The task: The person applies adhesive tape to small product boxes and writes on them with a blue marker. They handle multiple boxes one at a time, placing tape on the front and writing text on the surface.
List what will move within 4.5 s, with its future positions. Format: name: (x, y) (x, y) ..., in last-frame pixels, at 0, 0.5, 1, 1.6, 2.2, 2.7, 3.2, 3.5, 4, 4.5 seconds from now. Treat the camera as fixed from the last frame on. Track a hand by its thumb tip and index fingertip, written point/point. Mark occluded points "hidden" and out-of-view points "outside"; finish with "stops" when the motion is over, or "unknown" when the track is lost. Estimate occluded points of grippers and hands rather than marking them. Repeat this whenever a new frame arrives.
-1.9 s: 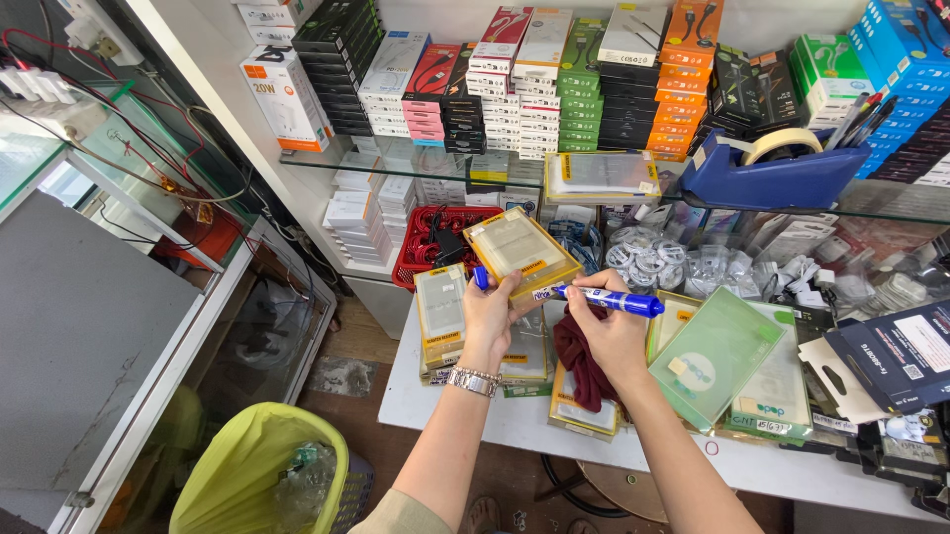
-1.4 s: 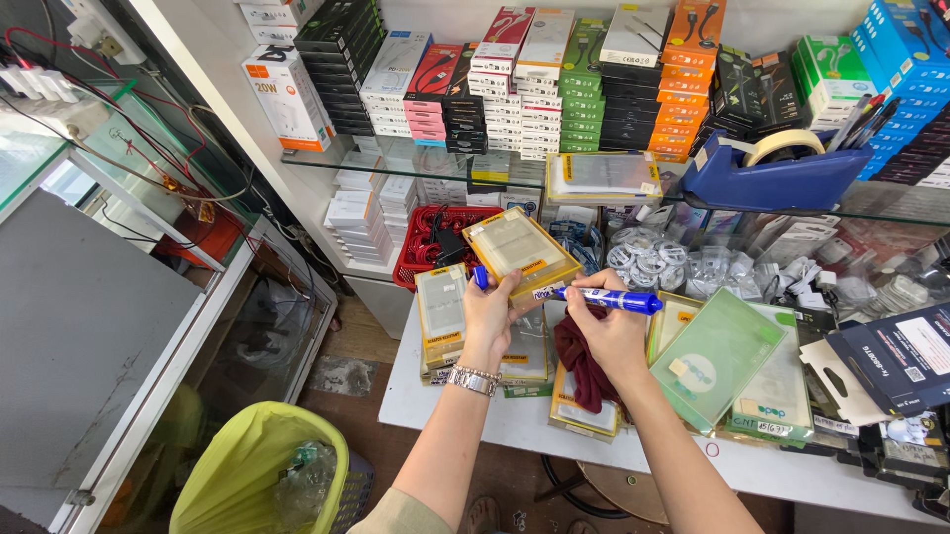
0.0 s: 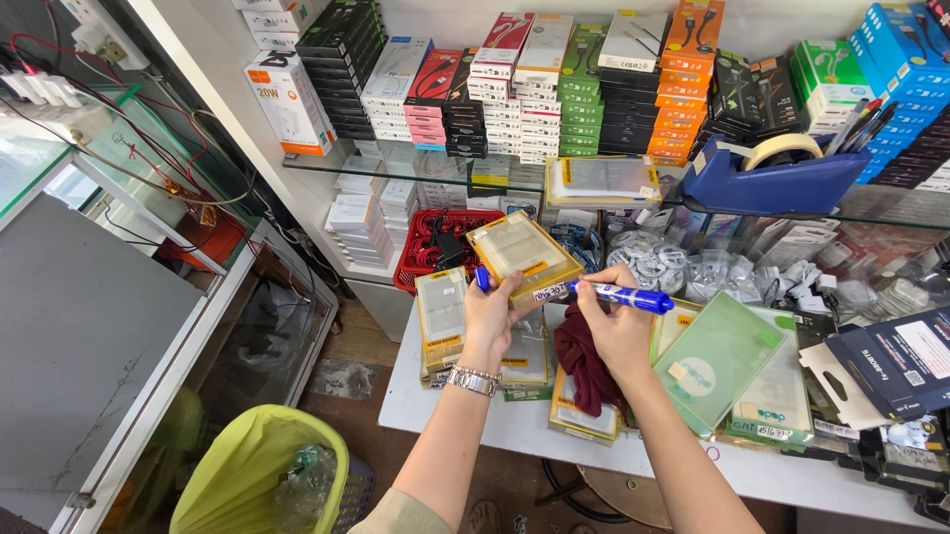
blue marker: (620, 295) (616, 293) (578, 284) (564, 299) (600, 312) (611, 317) (613, 299) (643, 299) (632, 305) (635, 321)
blue marker cap: (482, 277) (484, 277) (412, 299) (458, 300) (516, 328) (504, 304) (486, 268) stops
yellow-edged clear case box: (524, 257) (525, 256) (448, 281) (440, 302) (440, 309) stops
yellow-edged box with gray-white insert: (525, 344) (525, 344) (525, 344) (525, 344) (521, 334) (530, 326) (538, 264) (520, 260) (527, 261) (529, 263)
left hand: (517, 272)/(512, 267) (517, 271)/(512, 264) (443, 301)/(435, 298) (470, 310)/(448, 297) (537, 353)/(504, 333) (525, 327)/(501, 315) (519, 269)/(512, 272) (504, 263)/(487, 270) (512, 262)/(497, 267) (512, 264)/(497, 273)
right hand: (581, 285)/(586, 283) (578, 287)/(584, 284) (554, 272)/(549, 260) (546, 291)/(547, 282) (579, 303)/(579, 291) (591, 310)/(589, 299) (581, 294)/(586, 267) (617, 278)/(611, 259) (585, 297)/(593, 283) (584, 309)/(592, 295)

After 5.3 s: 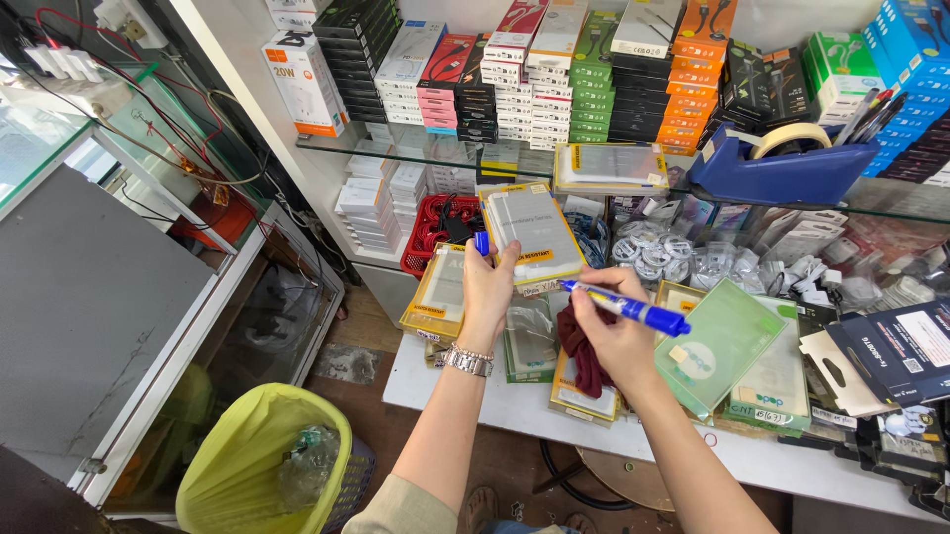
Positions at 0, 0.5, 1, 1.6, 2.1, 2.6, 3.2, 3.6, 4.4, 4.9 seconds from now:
blue marker: (628, 306) (606, 312) (605, 311) (609, 312) (604, 311) (612, 310) (631, 298) (594, 312) (580, 313) (582, 313)
right hand: (577, 296)/(587, 283) (560, 299)/(568, 289) (560, 297)/(568, 288) (560, 298)/(568, 292) (560, 295)/(570, 288) (566, 291)/(574, 286) (583, 285)/(595, 270) (546, 299)/(557, 290) (536, 301)/(547, 291) (537, 300)/(546, 290)

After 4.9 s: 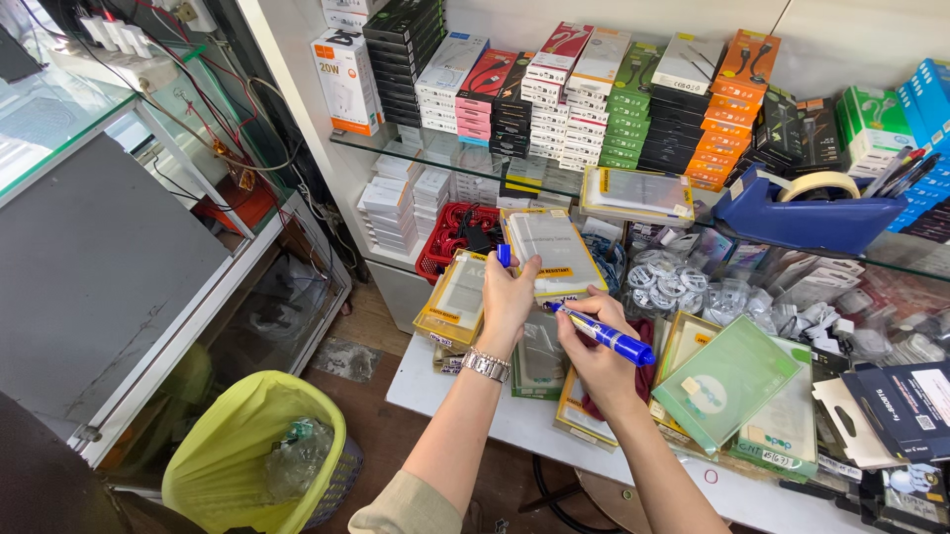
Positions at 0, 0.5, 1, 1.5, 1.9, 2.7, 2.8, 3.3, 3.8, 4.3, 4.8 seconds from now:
blue marker: (601, 334) (603, 334) (609, 333) (612, 333) (613, 332) (674, 316) (664, 316) (573, 301) (592, 313) (632, 324) (653, 321)
blue marker cap: (503, 255) (505, 255) (505, 253) (508, 254) (507, 255) (485, 251) (460, 257) (438, 281) (511, 291) (524, 338) (514, 282)
yellow-edged box with gray-white insert: (554, 254) (554, 254) (556, 254) (558, 253) (558, 255) (532, 256) (499, 265) (463, 285) stops
green-edged clear case box: (539, 352) (539, 352) (539, 352) (539, 352) (539, 352) (539, 352) (539, 352) (539, 352) (539, 352) (535, 344) (539, 312)
left hand: (537, 258)/(516, 264) (538, 257)/(516, 264) (538, 257)/(517, 264) (541, 257)/(520, 263) (542, 258)/(521, 264) (517, 262)/(502, 262) (488, 267)/(467, 264) (453, 302)/(430, 287) (521, 300)/(508, 297) (551, 355)/(517, 342) (528, 303)/(514, 293)
right hand: (558, 316)/(568, 307) (559, 316)/(571, 309) (564, 316)/(575, 309) (566, 314)/(578, 307) (569, 315)/(580, 309) (643, 285)/(649, 275) (638, 283)/(640, 273) (551, 285)/(551, 278) (573, 293)/(569, 291) (611, 307)/(605, 306) (630, 302)/(621, 290)

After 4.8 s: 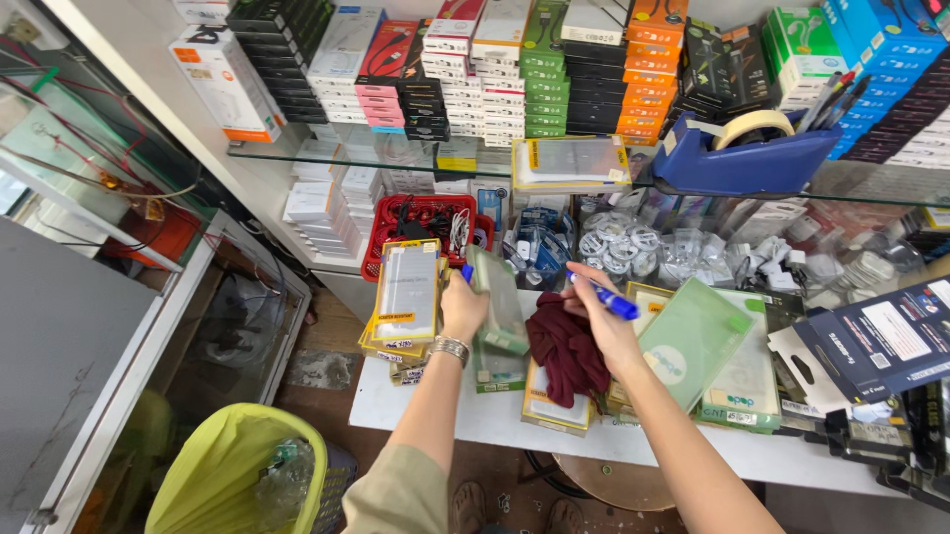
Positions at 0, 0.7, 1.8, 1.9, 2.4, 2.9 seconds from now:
blue marker: (604, 295) (619, 293) (569, 322) (570, 324) (567, 325) (574, 323)
blue marker cap: (466, 273) (439, 248) (434, 260) stops
green-edged clear case box: (496, 300) (504, 255) (490, 253) stops
left hand: (484, 292)/(468, 284) (474, 251)/(459, 253) (464, 255)/(457, 263) stops
right hand: (578, 280)/(569, 268) (570, 282)/(576, 264) (514, 315)/(523, 306) stops

